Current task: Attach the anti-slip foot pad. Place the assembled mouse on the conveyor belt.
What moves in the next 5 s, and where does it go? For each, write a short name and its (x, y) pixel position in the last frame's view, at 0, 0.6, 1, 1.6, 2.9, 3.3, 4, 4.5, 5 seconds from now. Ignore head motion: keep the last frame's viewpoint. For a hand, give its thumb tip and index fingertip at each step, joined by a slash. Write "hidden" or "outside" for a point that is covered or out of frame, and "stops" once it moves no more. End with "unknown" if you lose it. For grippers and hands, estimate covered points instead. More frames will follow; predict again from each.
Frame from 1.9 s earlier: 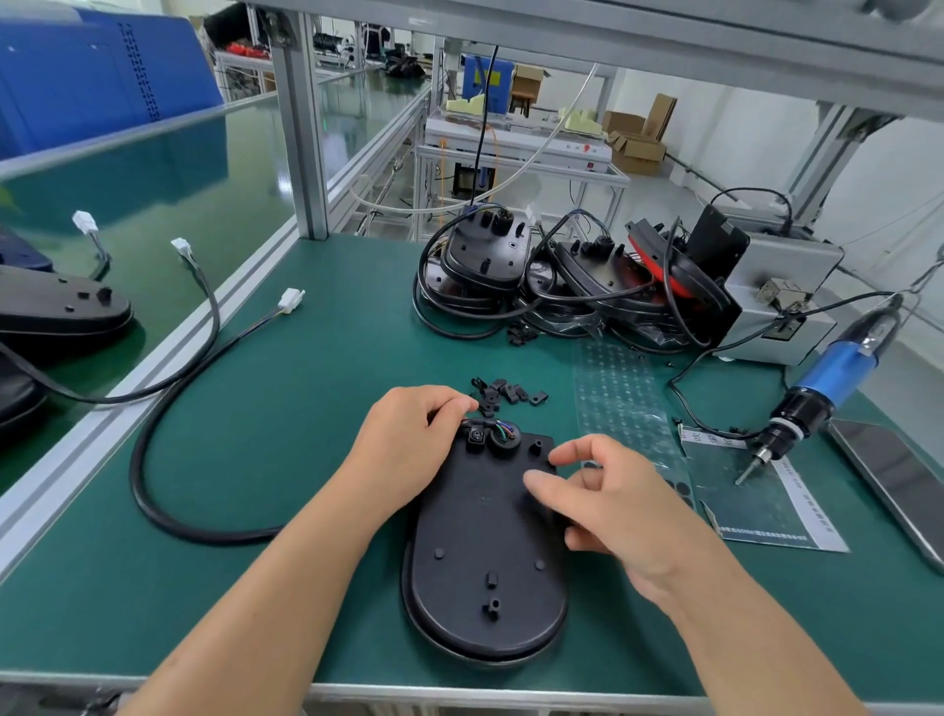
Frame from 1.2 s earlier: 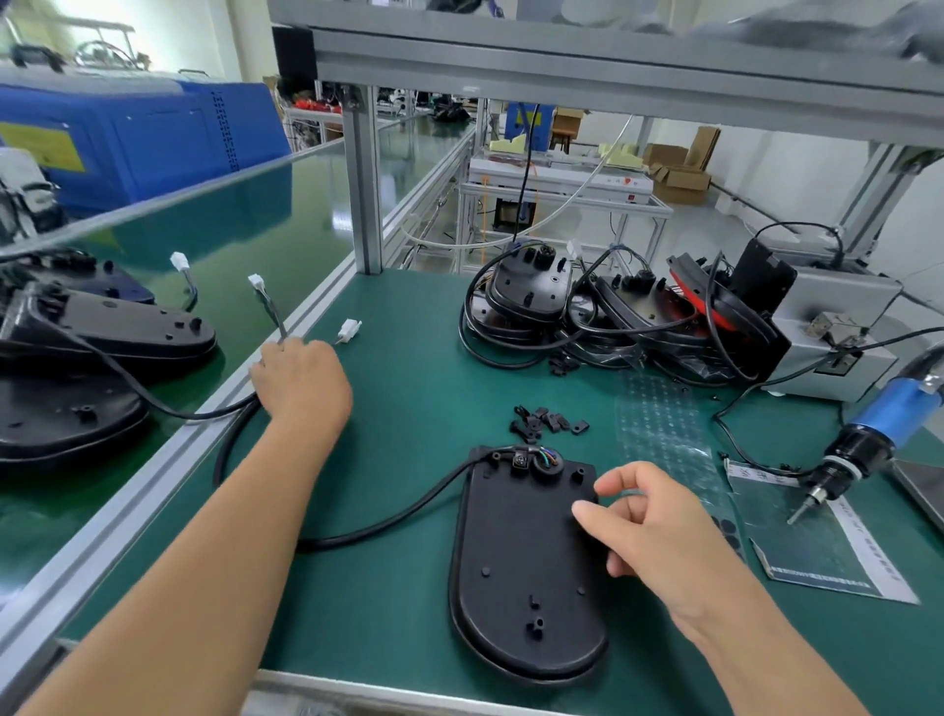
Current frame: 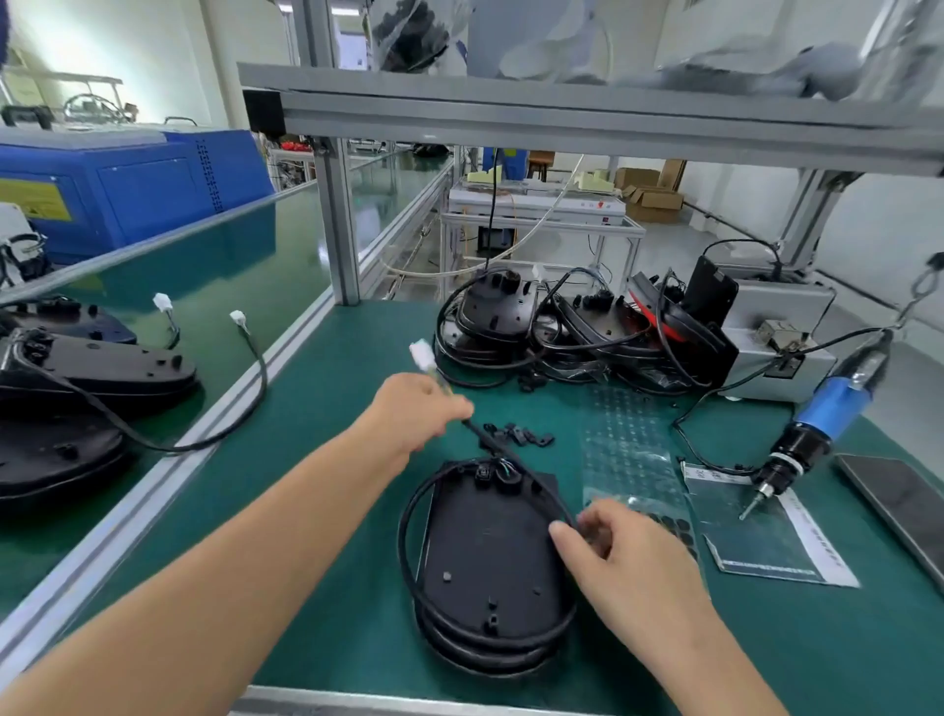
black oval mouse housing with cable: (493, 564) (443, 529) (373, 509) (357, 477) outside outside hidden hidden hidden
black oval mouse housing with cable: (499, 306) (499, 306) (499, 306) (499, 306) (499, 306) (499, 306) (508, 303) (478, 314) (488, 309)
left hand: (471, 408)/(447, 415) (392, 456)/(388, 446) (378, 442)/(286, 344) (326, 447)/(309, 413) outside outside (494, 303)/(477, 326) (451, 320)/(444, 336) (473, 313)/(462, 337)
right hand: (552, 514)/(579, 543) (479, 470)/(498, 418) (413, 440)/(396, 391) (400, 412)/(379, 375) (296, 433)/(267, 450) (467, 371)/(442, 383) (592, 374)/(570, 375) (574, 381)/(553, 384) (568, 383)/(546, 386)

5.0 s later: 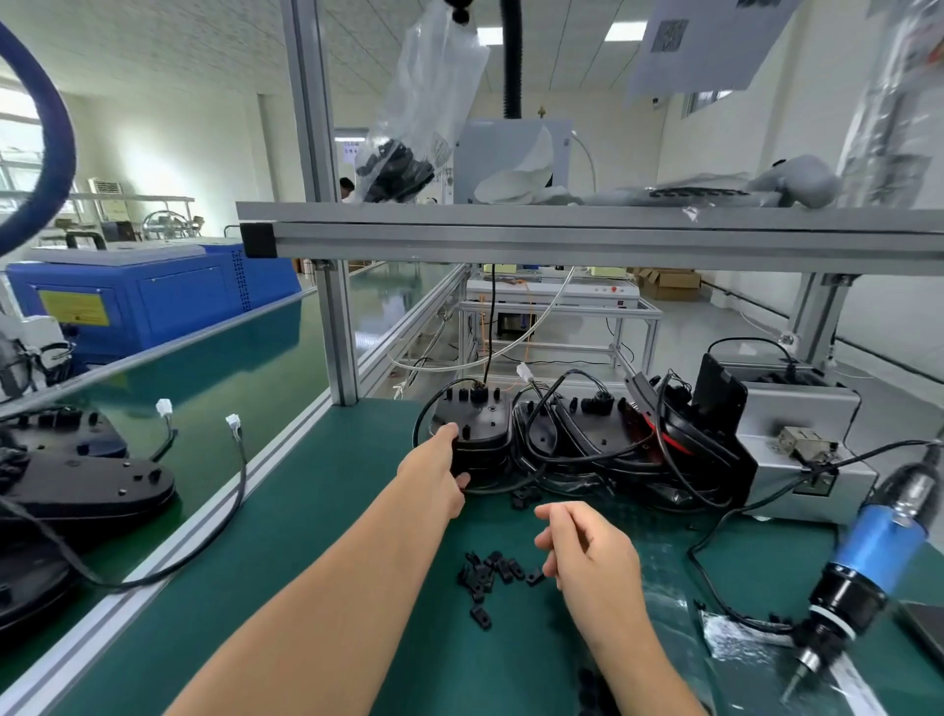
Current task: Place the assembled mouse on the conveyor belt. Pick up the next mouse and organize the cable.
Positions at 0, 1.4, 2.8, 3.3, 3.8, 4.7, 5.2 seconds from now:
black oval mouse housing with cable: (475, 418) hidden outside outside (513, 676) outside outside

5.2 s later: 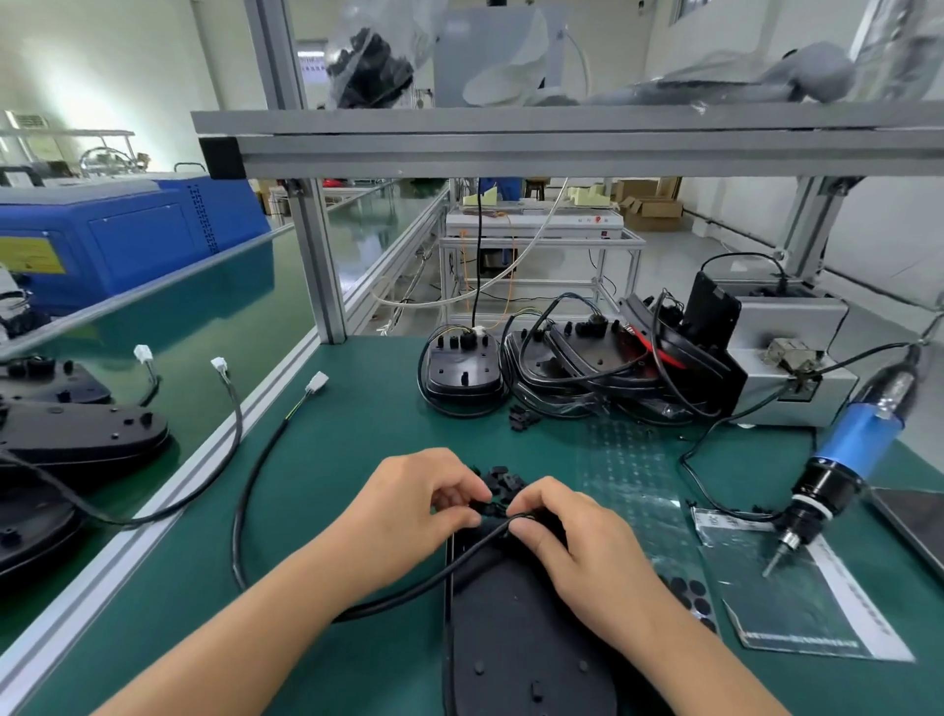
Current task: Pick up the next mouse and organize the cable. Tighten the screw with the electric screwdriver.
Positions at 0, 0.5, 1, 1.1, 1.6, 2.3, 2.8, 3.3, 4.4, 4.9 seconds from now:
black oval mouse housing with cable: (522, 627) (523, 627) (522, 629) (523, 629) (523, 628) (537, 646) (537, 646) (537, 646) (537, 646) (531, 637)
blue and black electric screwdriver: (854, 443) (854, 443) (854, 443) (854, 443) (854, 443) (854, 443) (857, 436) (841, 401) (702, 344) (630, 345)
small black cable clamp: (481, 509) (484, 515) (497, 514) (498, 520) (499, 513) hidden hidden hidden (501, 532) hidden
left hand: (477, 516)/(491, 502) (484, 520)/(496, 511) (491, 519)/(510, 488) (496, 524)/(510, 493) (491, 510)/(504, 506) (683, 484)/(688, 489) (669, 484)/(697, 499) (687, 499)/(688, 493) (502, 457)/(511, 464) (495, 515)/(495, 515)
right hand: (510, 521)/(507, 517) (510, 520)/(507, 517) (507, 520)/(510, 519) (507, 516)/(512, 518) (506, 509)/(518, 513) (890, 449)/(875, 446) (841, 433)/(815, 453) (862, 388)/(794, 393) (782, 335)/(647, 337) unknown

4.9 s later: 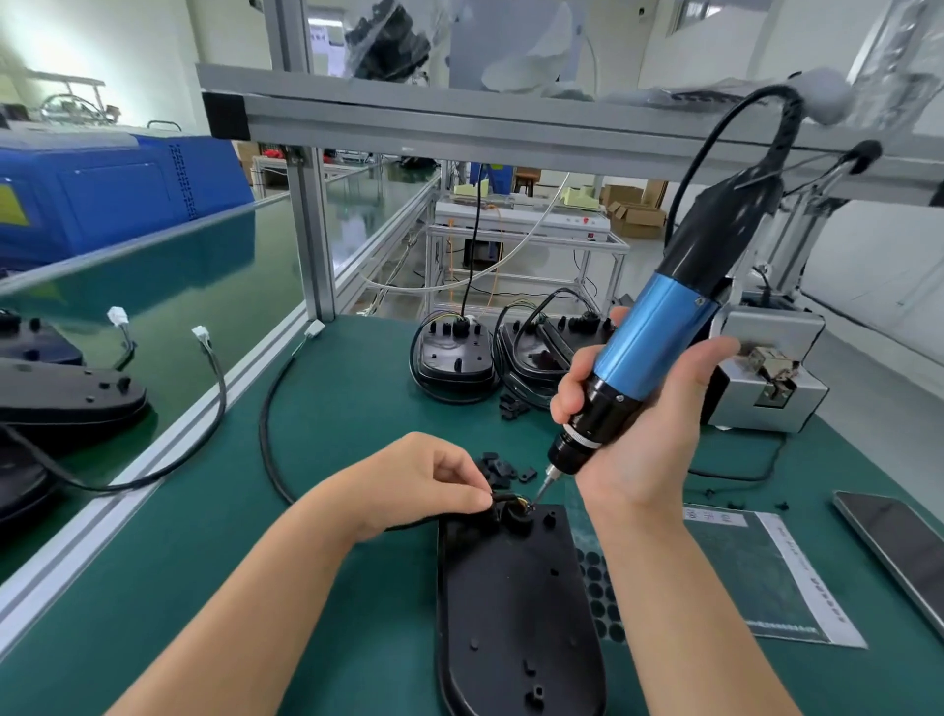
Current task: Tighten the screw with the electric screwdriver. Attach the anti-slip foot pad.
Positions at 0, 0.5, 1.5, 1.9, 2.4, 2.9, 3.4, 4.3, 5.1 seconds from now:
black oval mouse housing with cable: (516, 617) (514, 613) (517, 609) (514, 611) (491, 616) (512, 607) (512, 604) (473, 570) (473, 570)
blue and black electric screwdriver: (642, 338) (569, 333) (542, 349) (531, 351) (640, 293) (791, 394) (773, 415) (815, 438) (815, 438)
clear sheet of round black foot pads: (592, 558) (592, 558) (592, 558) (592, 558) (592, 558) (592, 558) (592, 558) (617, 512) (609, 532)
small black cable clamp: hidden hidden hidden hidden (486, 517) (446, 498) stops
left hand: (489, 498)/(489, 498) (489, 495)/(489, 499) (490, 497)/(486, 506) (488, 495)/(483, 506) (488, 496)/(481, 512) (445, 486)/(448, 500) (471, 512)/(490, 496) (631, 531)/(609, 508) (614, 524)/(610, 515)

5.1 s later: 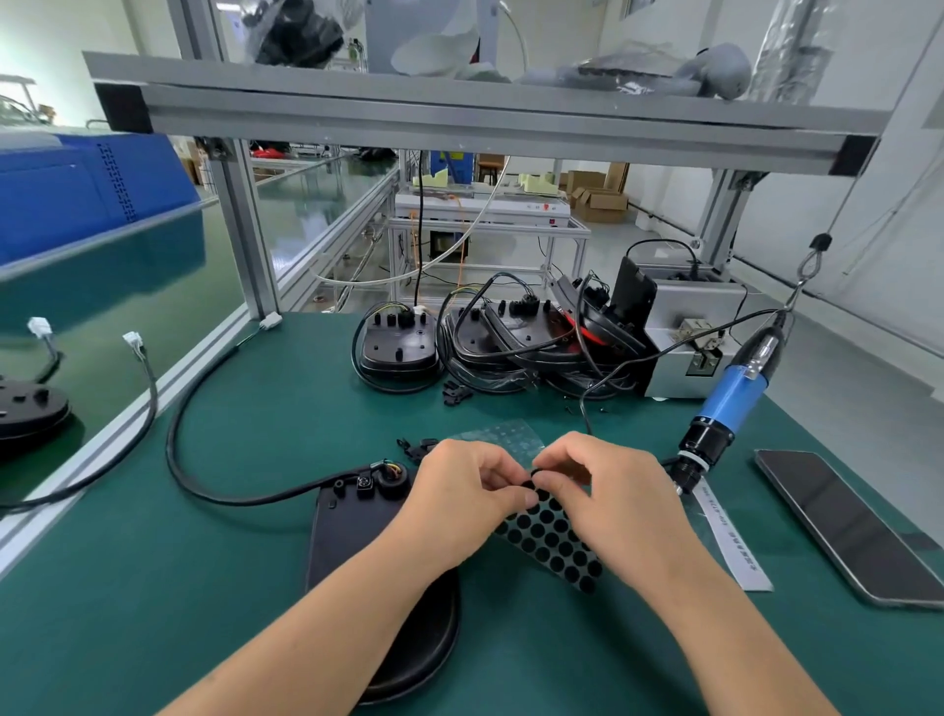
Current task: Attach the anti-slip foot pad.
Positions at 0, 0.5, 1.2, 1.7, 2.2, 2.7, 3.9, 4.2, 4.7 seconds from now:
black oval mouse housing with cable: (361, 539) (361, 539) (361, 539) (361, 539) (361, 539) (361, 539) (324, 582) stops
clear sheet of round black foot pads: (534, 505) (530, 509) (528, 507) (525, 506) (549, 500) (518, 454) stops
small round black foot pad: hidden hidden hidden (534, 474) (558, 459) (516, 490) (430, 528) stops
left hand: (538, 496)/(532, 488) (536, 491)/(531, 486) (537, 490)/(530, 486) (537, 490)/(528, 485) (547, 516)/(533, 491) (416, 402)/(432, 390) (354, 434)/(361, 442) stops
right hand: (534, 475)/(534, 470) (533, 475)/(537, 470) (543, 474)/(546, 473) (547, 468)/(547, 472) (563, 463)/(558, 469) (518, 483)/(520, 497) (427, 522)/(428, 537) (427, 522)/(420, 537) (431, 530)/(428, 532)

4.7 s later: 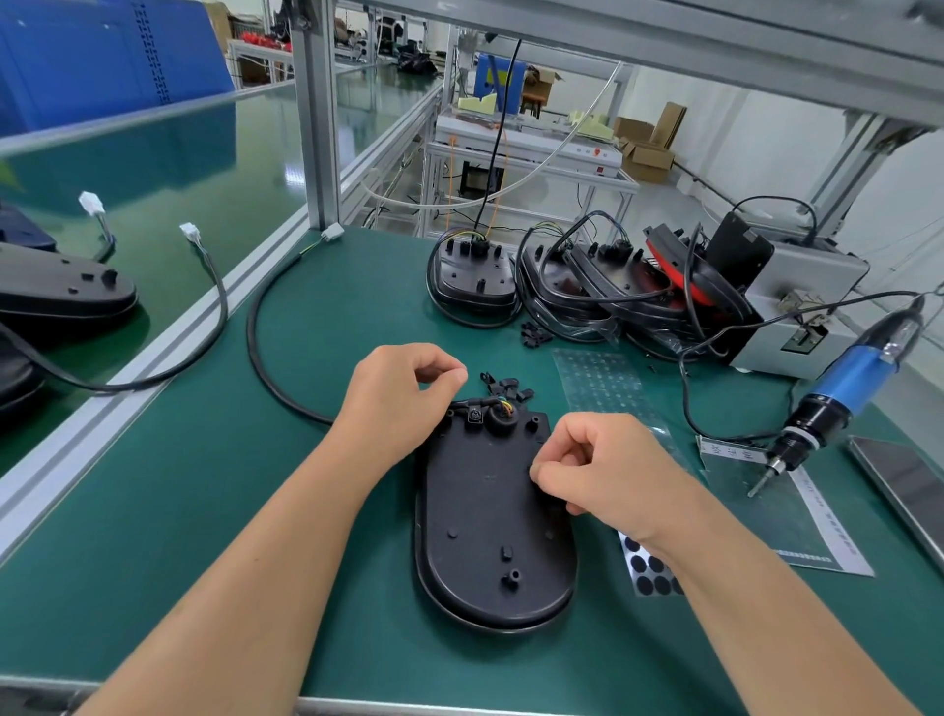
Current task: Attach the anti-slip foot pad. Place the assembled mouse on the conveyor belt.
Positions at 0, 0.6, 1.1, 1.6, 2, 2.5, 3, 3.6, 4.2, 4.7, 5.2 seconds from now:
black oval mouse housing with cable: (494, 517) (497, 514) (500, 517) (555, 541) (509, 516) (504, 515) (503, 490) (191, 462) outside outside outside
left hand: (457, 369)/(468, 376) (387, 329)/(392, 321) (263, 366)/(246, 378) (555, 410)/(518, 418) (449, 347)/(500, 276) (420, 390)/(388, 391) (519, 483)/(489, 419) (193, 440)/(162, 403) outside outside (314, 242)/(279, 207)
right hand: (537, 472)/(537, 474) (520, 460)/(545, 447) (524, 461)/(544, 453) (587, 260)/(546, 286) (558, 425)/(539, 426) (556, 454)/(552, 401) (541, 444)/(548, 392) (402, 395)/(399, 422) (393, 406)/(395, 433) (392, 406)/(392, 431) (496, 354)/(479, 372)

